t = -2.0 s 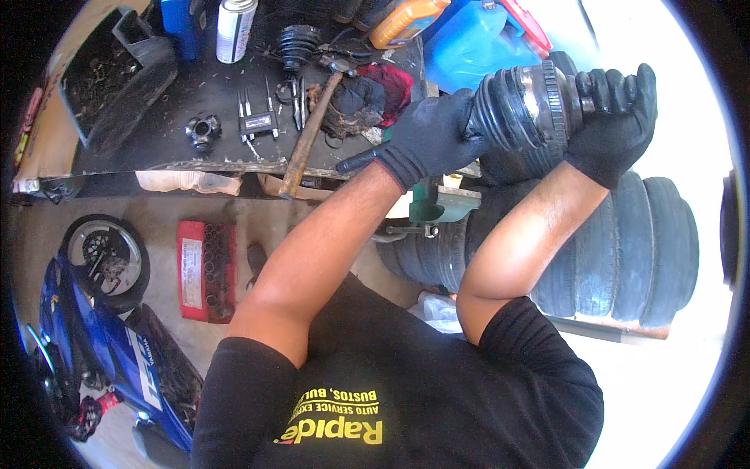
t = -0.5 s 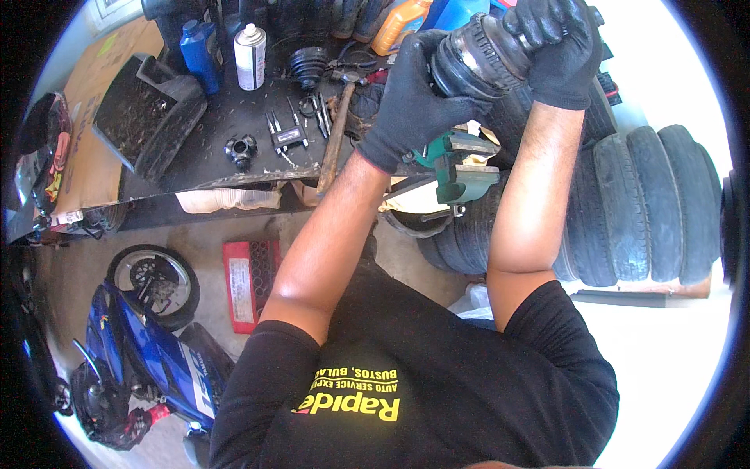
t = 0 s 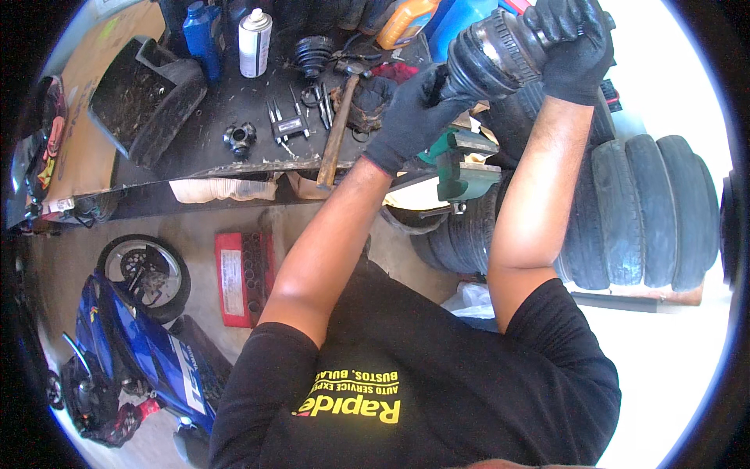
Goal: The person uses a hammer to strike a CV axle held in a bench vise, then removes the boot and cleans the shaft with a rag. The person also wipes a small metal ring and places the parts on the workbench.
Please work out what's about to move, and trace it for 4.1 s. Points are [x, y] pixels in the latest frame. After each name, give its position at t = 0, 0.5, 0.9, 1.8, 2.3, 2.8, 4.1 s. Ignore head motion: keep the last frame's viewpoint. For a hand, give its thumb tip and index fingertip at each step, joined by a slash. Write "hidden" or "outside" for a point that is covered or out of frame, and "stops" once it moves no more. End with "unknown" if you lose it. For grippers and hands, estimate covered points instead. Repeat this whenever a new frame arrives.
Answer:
CV axle with black rubber boot: [459, 77] [450, 76] [459, 82] [451, 92] [462, 109] [572, 114] [412, 63]
red and black rag: [373, 97] [373, 97] [373, 97] [373, 97] [373, 97] [373, 97] [358, 130]
left hand: [466, 101]/[461, 78] [471, 107]/[457, 99] [467, 107]/[453, 102] [404, 147]/[388, 141] [395, 171]/[382, 147] [387, 131]/[379, 125] [373, 130]/[368, 126]
right hand: outside/[582, 32] outside/[578, 32] [583, 6]/[577, 36] [597, 6]/[581, 21] [616, 42]/[604, 70] [641, 127]/[624, 146] [464, 1]/[465, 14]

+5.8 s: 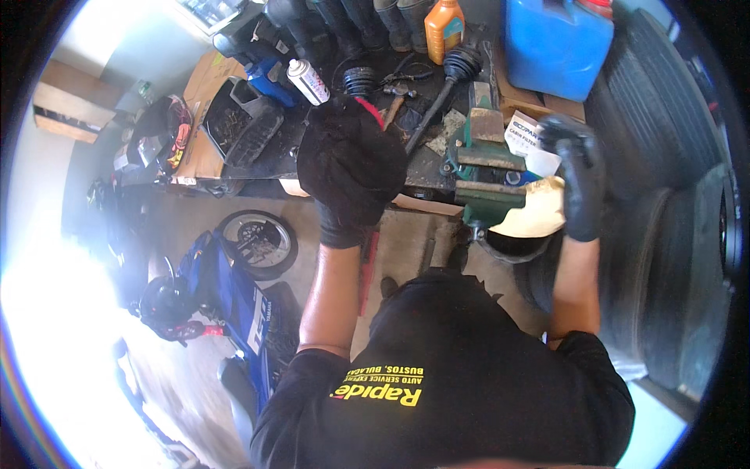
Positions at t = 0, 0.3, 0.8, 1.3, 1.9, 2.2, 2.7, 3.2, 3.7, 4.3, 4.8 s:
red and black rag: [352, 152] [358, 220] [296, 182] [251, 231] [273, 211] [330, 213] [341, 203] [320, 186] [255, 246] [277, 278] [267, 235]
left hand: [379, 153]/[366, 132] [279, 209]/[303, 168] [196, 266]/[250, 206] [254, 270]/[282, 202] [290, 240]/[241, 203] [309, 273]/[261, 221] [278, 283]/[292, 218] [192, 254]/[246, 207] [220, 233]/[234, 213] [213, 228]/[225, 202] [199, 280]/[218, 212]
right hand: [553, 145]/[547, 121] [354, 205]/[333, 161] [281, 164]/[298, 142] [247, 240]/[253, 226] [255, 227]/[262, 210] [311, 191]/[295, 189] [311, 188]/[295, 195] [300, 174]/[322, 159] [230, 263]/[221, 238] [253, 264]/[251, 248] [250, 224]/[246, 205]

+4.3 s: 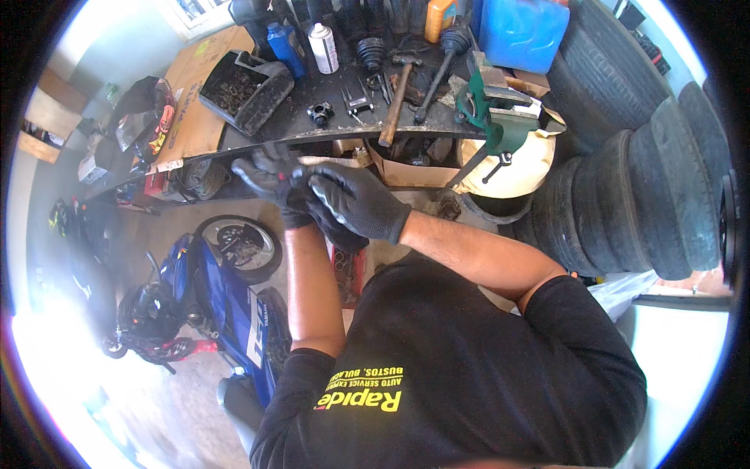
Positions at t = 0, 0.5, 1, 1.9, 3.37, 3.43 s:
red and black rag: [328, 213] [330, 151] [331, 156] [378, 97] [428, 91] [429, 91]
left hand: [245, 161]/[257, 136] [271, 170]/[289, 107] [336, 135]/[306, 115] [388, 120]/[363, 108] [438, 97]/[441, 82] [436, 100]/[440, 85]
right hand: [314, 182]/[306, 169] [318, 131]/[304, 121] [357, 131]/[352, 102] [402, 136]/[385, 108] [477, 103]/[489, 83] [477, 102]/[489, 84]

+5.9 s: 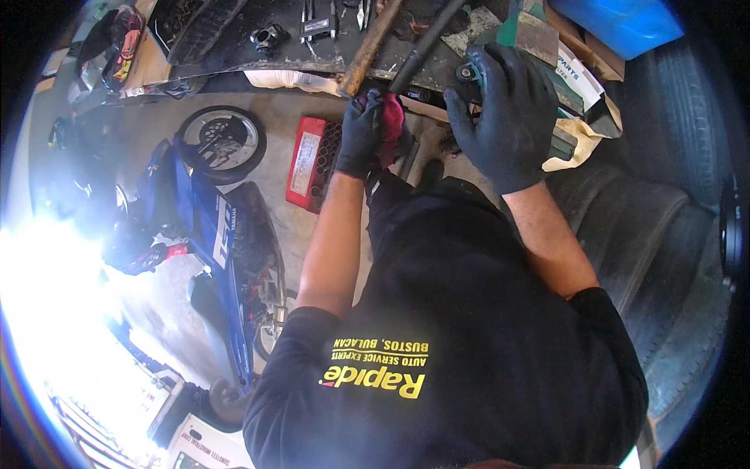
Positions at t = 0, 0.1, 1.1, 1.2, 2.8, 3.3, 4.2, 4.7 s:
red and black rag: [393, 127] [392, 125] [275, 190] [269, 192] [566, 71] [533, 100] [544, 107] [538, 99]
left hand: [380, 103]/[385, 104] [377, 104]/[379, 101] [253, 182]/[259, 174] [244, 189]/[252, 179] [317, 254]/[369, 151] [246, 29]/[237, 11] [276, 15]/[275, 0] [253, 20]/[252, 4]
right hand: [455, 89]/[476, 50] [458, 90]/[477, 54] [462, 80]/[481, 58] [469, 77]/[488, 56] [549, 107]/[577, 73] [531, 113]/[564, 82] [535, 112]/[565, 83] [540, 104]/[568, 76]

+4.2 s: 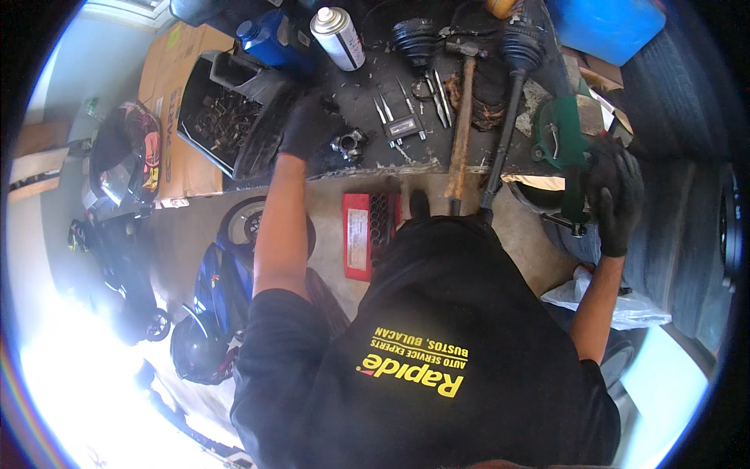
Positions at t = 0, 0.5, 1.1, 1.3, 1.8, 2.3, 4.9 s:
red and black rag: [600, 171] [601, 173] [596, 169] [595, 173] [611, 177] [611, 177] [620, 176]
small thin metal ring: hidden hidden hidden hidden [352, 171] [528, 231] [648, 267]
left hand: [337, 112]/[330, 94] [320, 121]/[313, 103] [322, 155]/[320, 139] [326, 177]/[323, 157] [356, 188]/[344, 159] [500, 235]/[524, 182] [634, 266]/[652, 264]
right hand: [604, 187]/[618, 158] [613, 190]/[627, 164] [585, 175]/[593, 148] [579, 172]/[588, 143] [528, 180]/[532, 146] [528, 241]/[537, 224] [628, 184]/[630, 169]

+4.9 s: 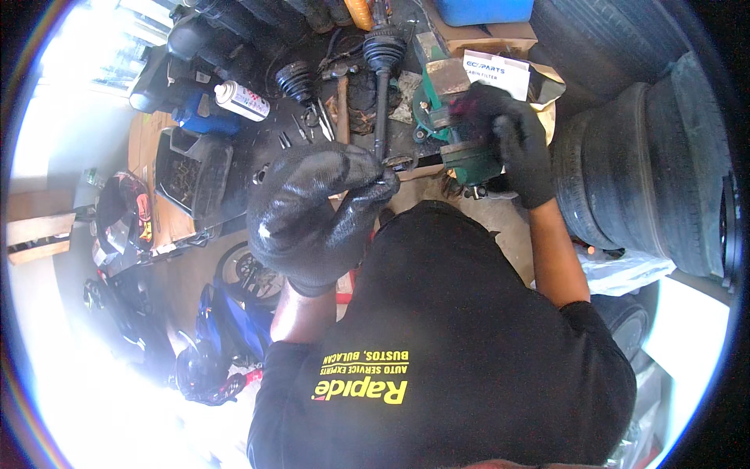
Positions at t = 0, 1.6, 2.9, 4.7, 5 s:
red and black rag: [478, 115] [438, 134] [308, 179] [249, 218] [249, 219]
small thin metal ring: [393, 172] hidden hidden hidden [252, 236]
left hand: [388, 182]/[347, 163] [425, 162]/[411, 142] [311, 177]/[318, 174] [246, 244]/[252, 235] [256, 240]/[252, 234]
right hand: [502, 121]/[502, 104] [442, 148]/[437, 134] [317, 182]/[313, 175] [255, 224]/[257, 213] [255, 228]/[257, 218]

